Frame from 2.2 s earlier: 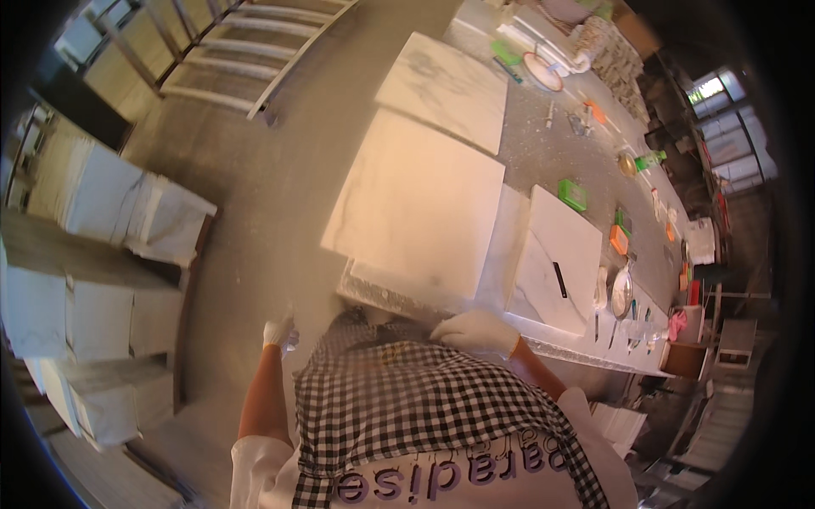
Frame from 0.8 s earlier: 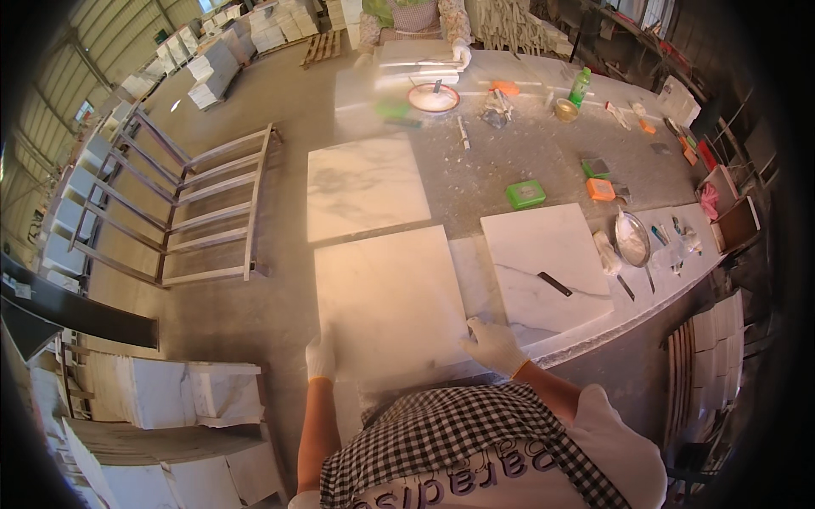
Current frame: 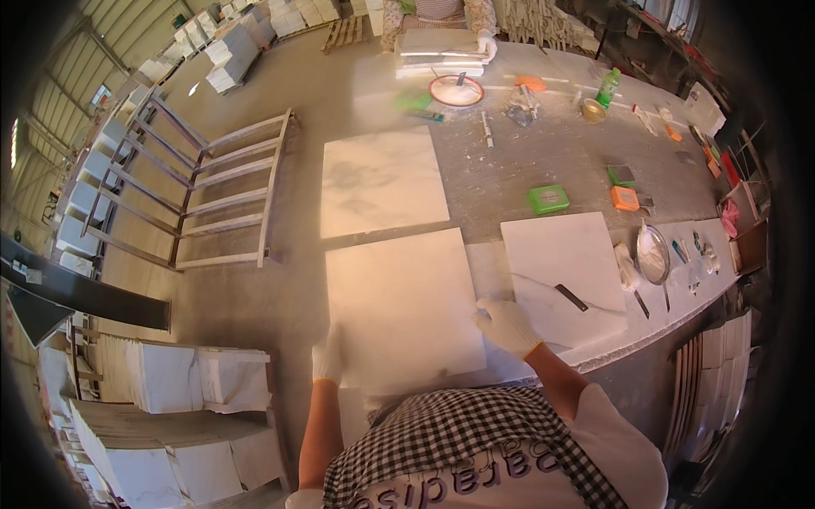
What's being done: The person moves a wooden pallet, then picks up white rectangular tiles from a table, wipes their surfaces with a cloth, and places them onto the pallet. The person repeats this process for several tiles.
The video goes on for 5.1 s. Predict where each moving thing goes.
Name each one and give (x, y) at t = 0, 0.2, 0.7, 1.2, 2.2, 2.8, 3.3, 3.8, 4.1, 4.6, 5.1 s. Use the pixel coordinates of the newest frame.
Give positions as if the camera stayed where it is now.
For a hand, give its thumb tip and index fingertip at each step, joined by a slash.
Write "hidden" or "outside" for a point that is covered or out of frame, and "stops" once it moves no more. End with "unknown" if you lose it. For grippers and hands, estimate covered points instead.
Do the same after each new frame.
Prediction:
plain white marble tile: (404, 309) (402, 307) (418, 263) stops
grey-veined white marble tile: (383, 179) (383, 179) (383, 179) (384, 182) (376, 184) (338, 229) (299, 253) (314, 295) (377, 330) (405, 339) (412, 351)
left hand: (335, 325)/(343, 338) (329, 310)/(336, 319) (322, 266)/(325, 279) (329, 210)/(323, 221) (308, 207)/(318, 229) (266, 301)/(289, 302) (240, 346)/(265, 340) (275, 366)/(294, 363) (310, 380)/(331, 378) (331, 369)/(343, 365) (339, 359)/(349, 355)
right hand: (476, 318)/(479, 309) (469, 304)/(472, 288) (466, 281)/(470, 261) (439, 211)/(447, 196) (448, 192)/(454, 204) (446, 245)/(450, 243) (438, 260)/(443, 254) (435, 276)/(437, 270) (461, 316)/(466, 313) (471, 333)/(477, 335) (495, 338)/(496, 330)

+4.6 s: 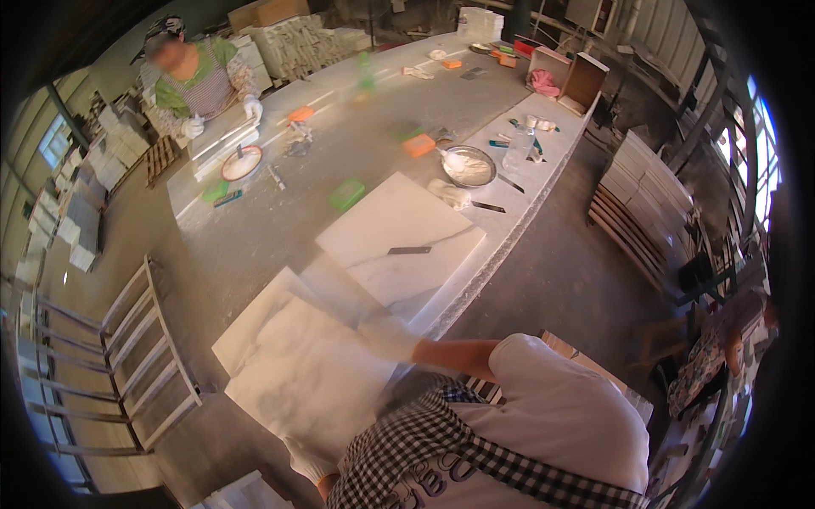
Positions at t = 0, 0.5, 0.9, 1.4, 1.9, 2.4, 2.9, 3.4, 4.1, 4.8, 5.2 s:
grey-veined white marble tile: (308, 375) (315, 379) (311, 377) (298, 395) (311, 387) stops
small crumpled cloth: hidden hidden hidden hidden hidden (365, 295) (325, 318) (343, 327) (324, 314) (339, 329) (340, 329)
left hand: (284, 438)/(294, 430) (284, 427)/(293, 421) (290, 398)/(298, 395) (273, 451)/(293, 455) (282, 449)/(303, 457) (290, 442)/(312, 448) (297, 434)/(318, 444) stops
right hand: (357, 337)/(367, 335) (364, 325)/(363, 319) (500, 198)/(501, 190) (535, 164)/(533, 168) (547, 175)/(546, 172) (379, 299)/(370, 295) (344, 321)/(332, 318) (354, 322)/(342, 319) (347, 312)/(336, 309) (355, 325)/(345, 321) (358, 328)/(349, 323)

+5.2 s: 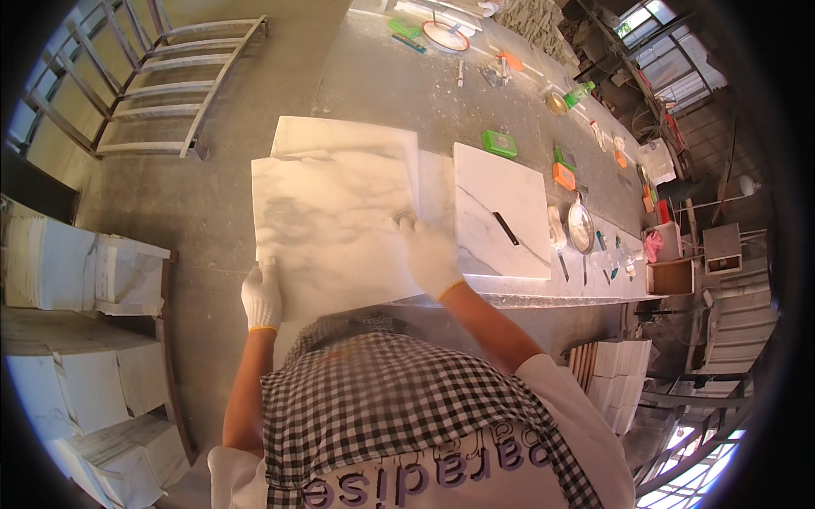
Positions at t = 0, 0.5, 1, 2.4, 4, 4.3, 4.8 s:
grey-veined white marble tile: (339, 234) (340, 237) (338, 229) (337, 227) (346, 216) (359, 135) (366, 83)
small crumpled cloth: (402, 220) (445, 207) (442, 213) stops
left hand: (268, 257)/(271, 281) (269, 257)/(270, 281) (265, 259)/(268, 284) (267, 260)/(274, 271) (248, 231)/(259, 263) (276, 136)/(275, 166) (303, 78)/(289, 97)
right hand: (412, 235)/(409, 223) (447, 213)/(451, 202) (443, 227)/(445, 213) (427, 247)/(431, 242) (418, 233)/(420, 244) (422, 168)/(425, 182) (418, 108)/(424, 123)

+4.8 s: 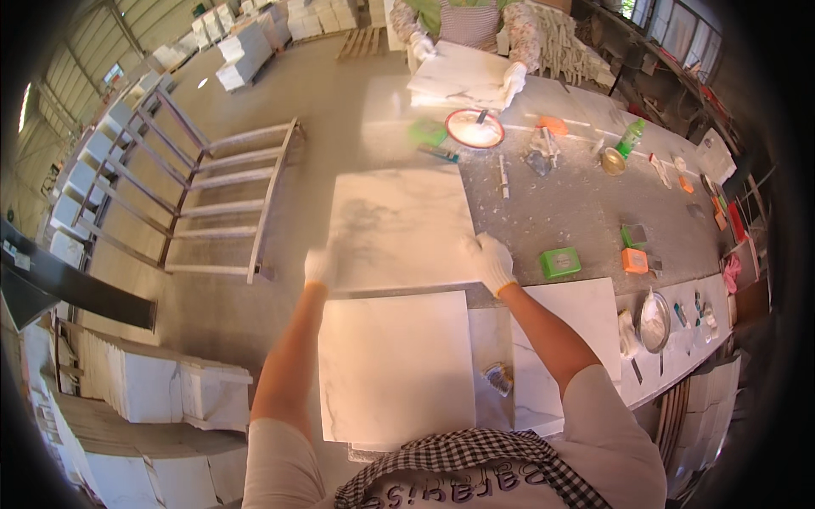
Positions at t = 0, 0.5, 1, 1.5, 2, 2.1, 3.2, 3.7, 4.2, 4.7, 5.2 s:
plain white marble tile: (396, 366) (396, 366) (396, 366) (396, 366) (396, 364) (395, 364) (396, 356) (404, 345) (413, 364) (429, 376) (415, 387)
grey-veined white marble tile: (401, 229) (400, 227) (395, 207) stops
left hand: (335, 233)/(330, 246) (330, 239)/(328, 249) (311, 393)/(328, 396) (312, 397)/(333, 408) (316, 393)/(331, 406) (315, 393)/(327, 404) (306, 380)/(323, 382) (313, 342)/(331, 338) (334, 401)/(372, 403) (387, 429)/(408, 446) (398, 435)/(407, 466)
right hand: (465, 239)/(475, 250) (468, 238)/(484, 245) (476, 390)/(488, 395) (486, 403)/(496, 407) (483, 400)/(483, 401) (479, 394)/(474, 396) (462, 378)/(456, 374) (460, 381)/(462, 370) (484, 427)/(526, 394) (519, 432)/(539, 401) (478, 380)/(494, 369)

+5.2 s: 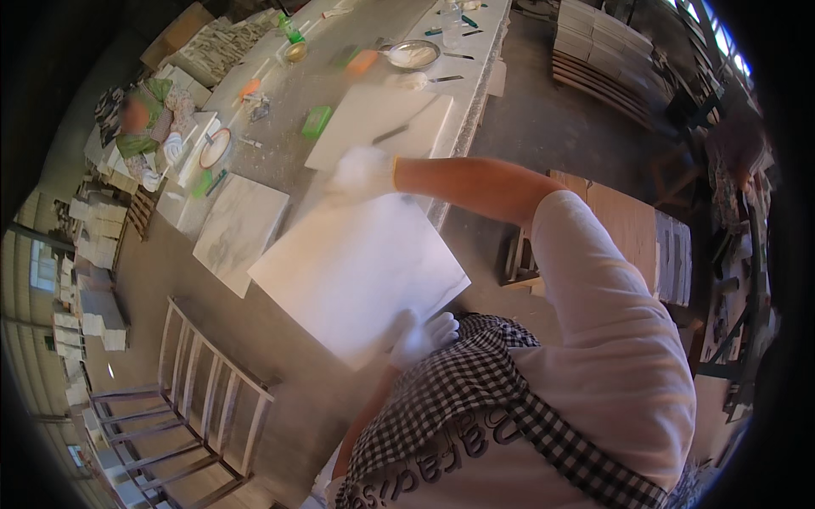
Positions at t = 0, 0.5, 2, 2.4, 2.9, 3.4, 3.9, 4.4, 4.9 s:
plain white marble tile: (359, 274) (360, 280) (357, 272) (353, 270) (353, 271) (327, 276) (277, 254) (327, 245) (270, 234)
left hand: (408, 310)/(445, 315) (375, 328)/(377, 320) (294, 322)/(306, 322) (290, 330)/(304, 329) (289, 336)/(306, 331) (290, 313)/(305, 296) (326, 288)/(347, 276) (322, 304)/(346, 294) (303, 285)/(324, 269)
right hand: (331, 205)/(338, 193) (324, 215)/(336, 207) (425, 223)/(415, 238) (426, 241)/(412, 238) (421, 254)/(404, 245) (398, 319)/(378, 282) (245, 418)/(253, 391) (263, 409)/(261, 393) (306, 394)/(299, 360)

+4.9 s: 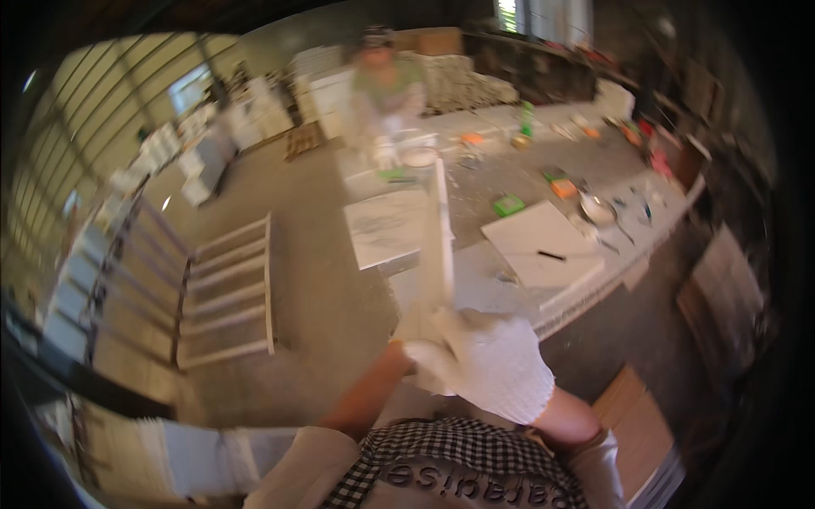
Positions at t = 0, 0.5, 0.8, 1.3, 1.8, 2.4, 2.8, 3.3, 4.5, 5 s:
plain white marble tile: (437, 248) (319, 322) (273, 326) (257, 269) (244, 222) (257, 202) (262, 191) (265, 160) (248, 142) (249, 141)
left hand: (411, 301)/(431, 306) (278, 349)/(295, 353) (228, 356)/(246, 356) (208, 299)/(223, 298) (203, 250)/(216, 251) (227, 214)/(233, 218) (238, 202)/(243, 206) (244, 169)/(250, 172) (236, 141)/(240, 143) (238, 139)/(241, 140)
right hand: (420, 352)/(436, 328) (356, 330)/(362, 299) (324, 323)/(329, 319) (300, 265)/(308, 265) (280, 214)/(290, 217) (286, 191)/(291, 196) (287, 176)/(293, 184) (287, 148)/(292, 154) (264, 137)/(269, 142) (263, 138)/(266, 143)

